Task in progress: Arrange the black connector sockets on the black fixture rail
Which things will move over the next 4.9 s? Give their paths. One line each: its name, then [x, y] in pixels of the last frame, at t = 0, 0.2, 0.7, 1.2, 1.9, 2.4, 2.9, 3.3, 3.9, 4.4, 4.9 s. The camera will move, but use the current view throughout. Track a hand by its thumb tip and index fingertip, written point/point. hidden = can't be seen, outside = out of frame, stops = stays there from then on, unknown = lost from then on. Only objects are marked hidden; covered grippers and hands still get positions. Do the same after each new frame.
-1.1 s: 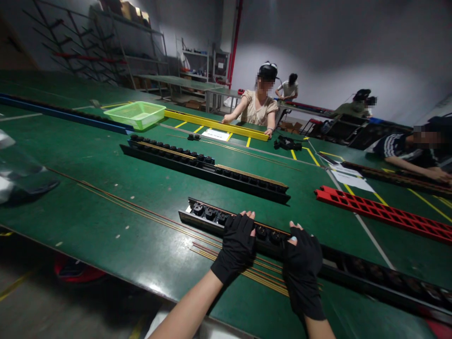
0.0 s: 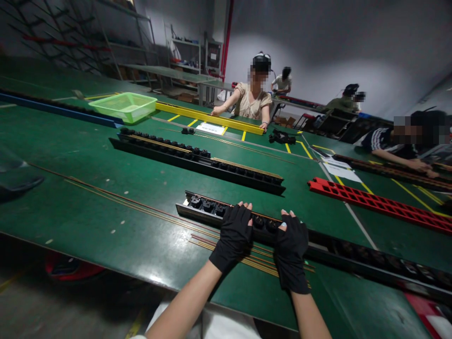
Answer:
left hand: [249, 221]/[252, 206] [249, 222]/[253, 206] [249, 222]/[252, 207] [249, 221]/[252, 206] [249, 222]/[252, 207] [248, 222]/[252, 206] [249, 223]/[253, 206] [246, 228]/[249, 209] [246, 235]/[248, 214] [247, 228]/[252, 209] [246, 226]/[252, 207]
right hand: [284, 227]/[283, 213] [282, 227]/[282, 211] [278, 225]/[278, 210] [271, 226]/[270, 210] [256, 221]/[256, 206] [253, 221]/[251, 208] stops

